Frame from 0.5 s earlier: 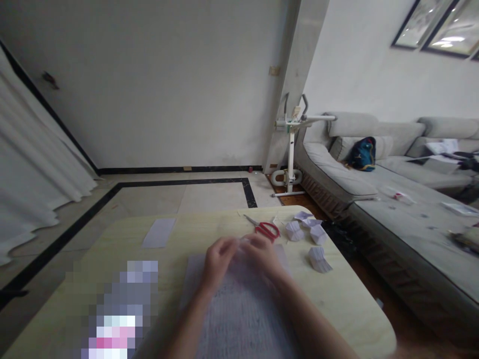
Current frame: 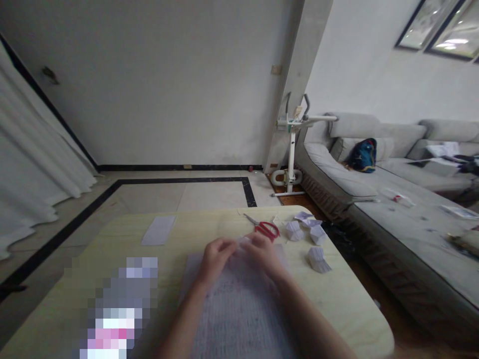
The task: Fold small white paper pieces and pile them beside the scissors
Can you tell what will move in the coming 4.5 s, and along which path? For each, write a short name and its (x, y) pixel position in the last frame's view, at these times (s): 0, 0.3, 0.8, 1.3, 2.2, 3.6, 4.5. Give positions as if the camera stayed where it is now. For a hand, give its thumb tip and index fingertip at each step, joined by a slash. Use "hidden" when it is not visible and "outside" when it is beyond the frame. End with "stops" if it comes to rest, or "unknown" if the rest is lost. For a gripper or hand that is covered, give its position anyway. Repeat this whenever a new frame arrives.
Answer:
right hand: (242, 243)/(242, 244) (245, 239)/(244, 240) (241, 246)/(239, 242) (243, 249)/(236, 244) stops

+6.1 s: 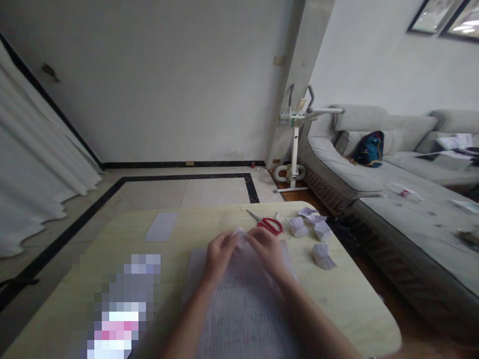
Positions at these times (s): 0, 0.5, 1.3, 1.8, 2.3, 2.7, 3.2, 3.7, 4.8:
left hand: (240, 236)/(240, 235) (240, 237)/(243, 241) (241, 239)/(242, 240) (241, 239)/(242, 240) (244, 241)/(245, 242) (243, 240)/(245, 239) (244, 240)/(246, 240) (243, 239)/(246, 241) (242, 240)/(243, 248)

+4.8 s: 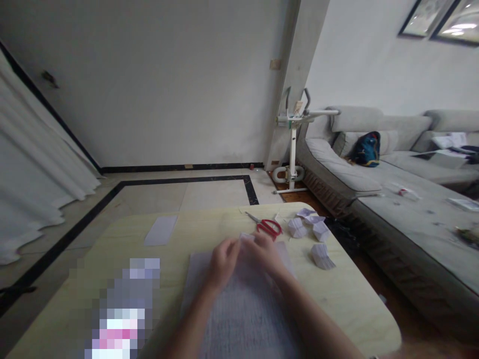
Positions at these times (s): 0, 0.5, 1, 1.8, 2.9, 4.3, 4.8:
left hand: (240, 243)/(242, 250) (240, 243)/(236, 231) (236, 241)/(239, 236) (238, 241)/(237, 233) (238, 240)/(240, 237) stops
right hand: (244, 239)/(246, 247) (252, 235)/(254, 246) (243, 244)/(244, 250) (246, 239)/(244, 234) (244, 240)/(241, 241) (246, 240)/(241, 238) (248, 239)/(245, 238)

